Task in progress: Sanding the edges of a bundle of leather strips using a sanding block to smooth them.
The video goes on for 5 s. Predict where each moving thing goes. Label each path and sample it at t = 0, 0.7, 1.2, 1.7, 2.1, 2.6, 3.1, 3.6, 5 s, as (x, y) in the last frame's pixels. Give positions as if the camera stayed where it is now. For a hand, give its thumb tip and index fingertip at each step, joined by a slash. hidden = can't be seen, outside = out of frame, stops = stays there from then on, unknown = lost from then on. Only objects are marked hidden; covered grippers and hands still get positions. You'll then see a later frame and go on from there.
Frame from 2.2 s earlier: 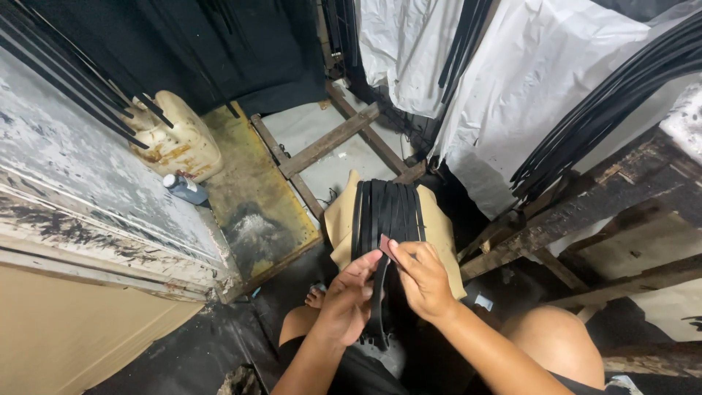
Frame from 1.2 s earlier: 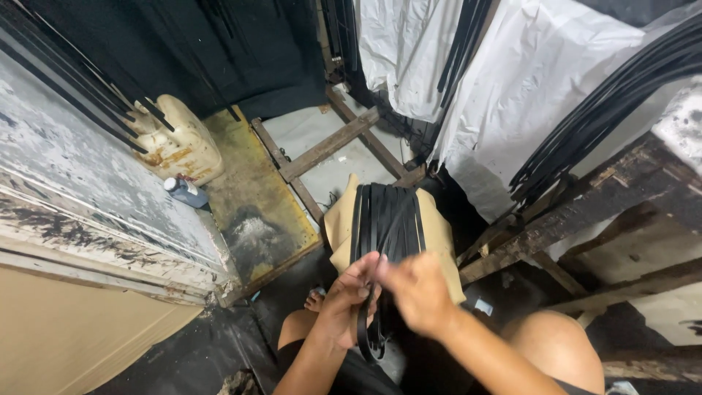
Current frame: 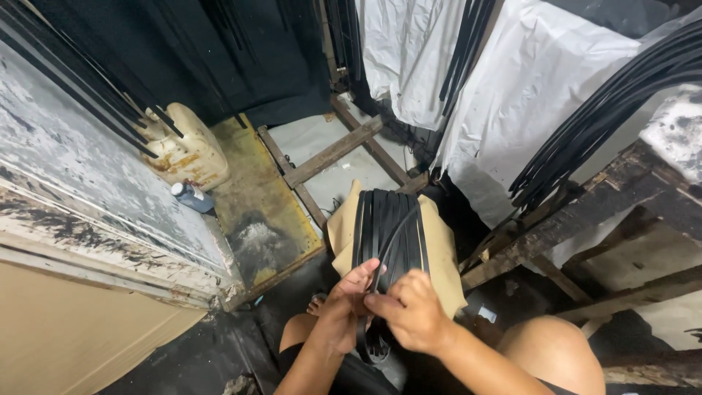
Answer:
small reddish-brown sanding block: (365, 304) (375, 282) (393, 255) (391, 252) (370, 298) (382, 287) (370, 297) (376, 291) (405, 250)
black leather strip: (376, 279) (370, 300) (379, 288) (379, 286) (381, 278) (377, 299) (384, 280) (377, 309) (386, 302)
left hand: (370, 297)/(379, 264) (373, 294)/(381, 262) (373, 303)/(382, 270) (371, 299)/(379, 266) (373, 304)/(381, 267) (377, 296)/(382, 269) (374, 305)/(382, 268) (374, 296)/(378, 267) (381, 315)/(389, 275)
right hand: (380, 291)/(383, 297) (383, 269)/(389, 295) (406, 261)/(393, 252) (401, 267)/(401, 268) (375, 278)/(410, 308) (403, 286)/(388, 278) (380, 280)/(407, 303) (397, 293)/(382, 284) (417, 260)/(411, 257)

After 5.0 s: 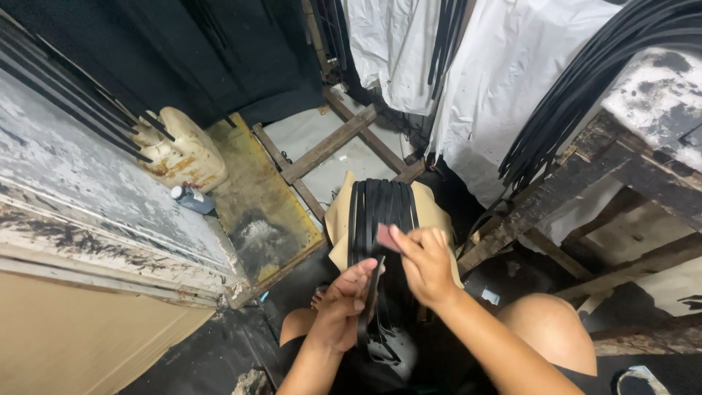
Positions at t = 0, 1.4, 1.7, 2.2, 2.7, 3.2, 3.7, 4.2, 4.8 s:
small reddish-brown sanding block: (387, 237) hidden hidden outside outside outside (567, 282) (475, 293) (468, 220)
black leather strip: (373, 289) (683, 168) outside outside outside hidden hidden hidden hidden
left hand: (367, 302)/(375, 262) (397, 233)/(403, 217) (416, 120)/(423, 107) outside (564, 50)/(564, 43) (401, 178)/(400, 170) (371, 305)/(363, 289) (373, 310)/(367, 294) (377, 302)/(365, 298)
right hand: (401, 246)/(393, 244) outside unknown

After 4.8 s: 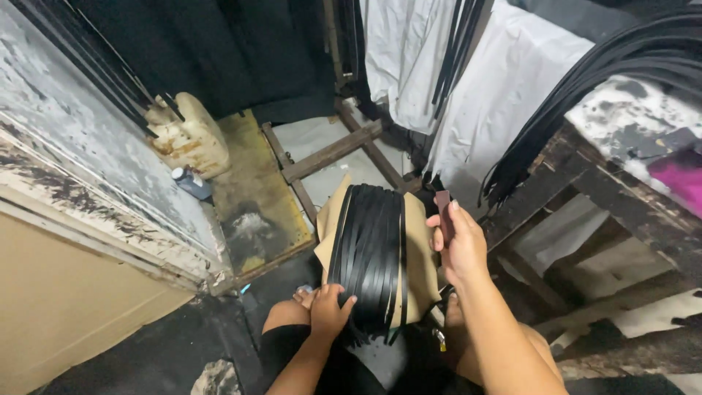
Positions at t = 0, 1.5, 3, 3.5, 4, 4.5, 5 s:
small reddish-brown sanding block: (444, 214) (446, 204) (411, 166) (404, 189) (394, 220) (380, 263) (369, 282)
black leather strip: hidden (411, 265) (386, 204) (374, 224) (363, 244) (352, 264) (361, 298)
left hand: (353, 297)/(343, 292) (350, 337)/(368, 340) (60, 140)/(38, 151) unknown
right hand: (454, 201)/(436, 203) (424, 211)/(436, 204) (396, 170)/(402, 159) unknown

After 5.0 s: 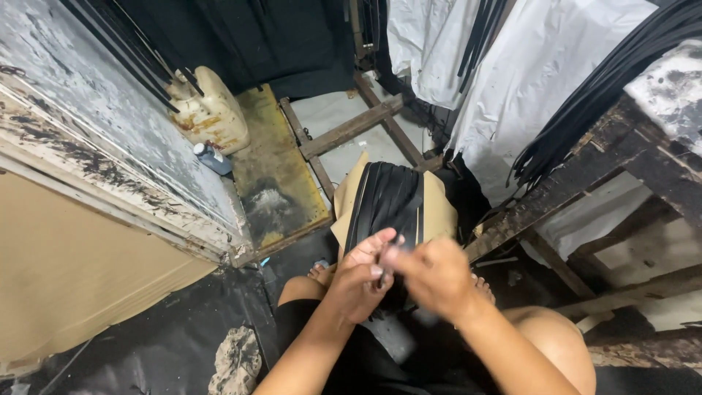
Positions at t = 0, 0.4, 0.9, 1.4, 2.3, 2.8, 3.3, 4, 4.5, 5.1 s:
small reddish-brown sanding block: (393, 258) (384, 253) (387, 240) (370, 277) (387, 247) (371, 274) (396, 230) (366, 271) (380, 243) (364, 266)
black leather strip: (383, 274) (376, 273) (383, 266) (378, 254) (373, 273) (380, 252) (379, 263) (373, 257) (367, 272) (369, 252)
left hand: (383, 269)/(396, 232) (377, 267)/(386, 237) (376, 259)/(380, 248) (374, 268)/(379, 235) (375, 263)/(384, 233) (369, 270)/(377, 239) (369, 273)/(379, 246) (366, 267)/(373, 241) (366, 263)/(372, 249) (364, 264)/(370, 235)
right hand: (416, 256)/(394, 249) (385, 259)/(397, 276) (405, 248)/(388, 234) (378, 260)/(378, 275) (402, 253)/(387, 239) (375, 261)/(379, 270) (411, 241)/(399, 224) (378, 266)/(371, 267) (397, 253)/(383, 234) (389, 266)/(371, 253)

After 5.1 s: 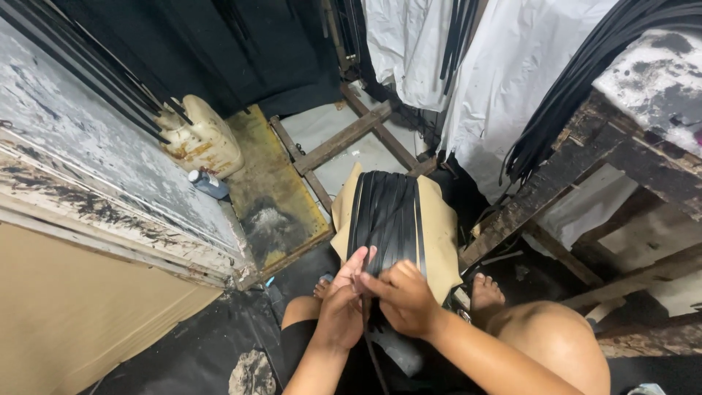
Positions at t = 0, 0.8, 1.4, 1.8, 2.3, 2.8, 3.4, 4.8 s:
small reddish-brown sanding block: (361, 284) (407, 241) (380, 247) (371, 282) (369, 281) (379, 254) (380, 253) (375, 259)
black leather strip: (365, 269) (390, 280) (369, 279) (368, 270) (374, 271) (377, 285) (368, 282) (364, 287)
left hand: (361, 282)/(366, 250) (369, 273)/(376, 257) (365, 277)/(372, 237) (366, 288)/(376, 244) (373, 293)/(382, 246) (373, 272)/(378, 257) (367, 281)/(374, 246) (360, 288)/(367, 256)
right hand: (386, 281)/(367, 271) (410, 237)/(399, 238) (389, 262)/(380, 244) (385, 274)/(369, 270) (392, 283)/(375, 268) (402, 263)/(383, 248) (393, 265)/(374, 254) (392, 266)/(370, 256)

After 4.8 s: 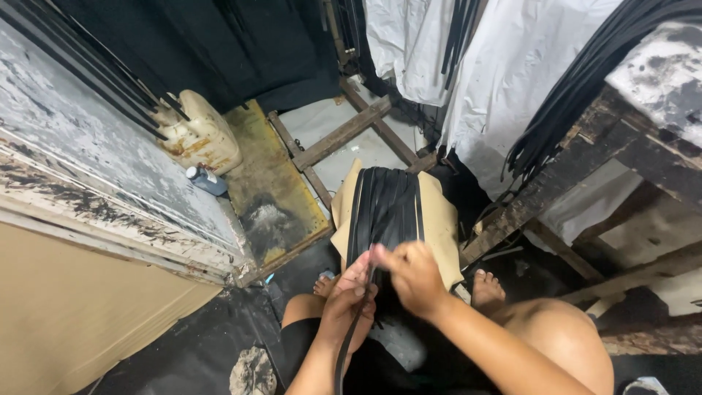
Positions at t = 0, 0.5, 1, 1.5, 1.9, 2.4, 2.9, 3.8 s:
small reddish-brown sanding block: (378, 258) (365, 286) (363, 281) (379, 250) (382, 247) (378, 260) (364, 292) (359, 287)
black leather strip: (366, 286) (368, 272) (370, 268) (369, 283) (375, 278) (367, 284) (367, 274) (362, 272)
right hand: (395, 265)/(373, 255) (383, 282)/(362, 274) (385, 285)/(366, 276) (389, 261)/(373, 255) (402, 254)/(384, 240) (394, 268)/(376, 257) (384, 287)/(358, 276) (381, 279)/(374, 284)

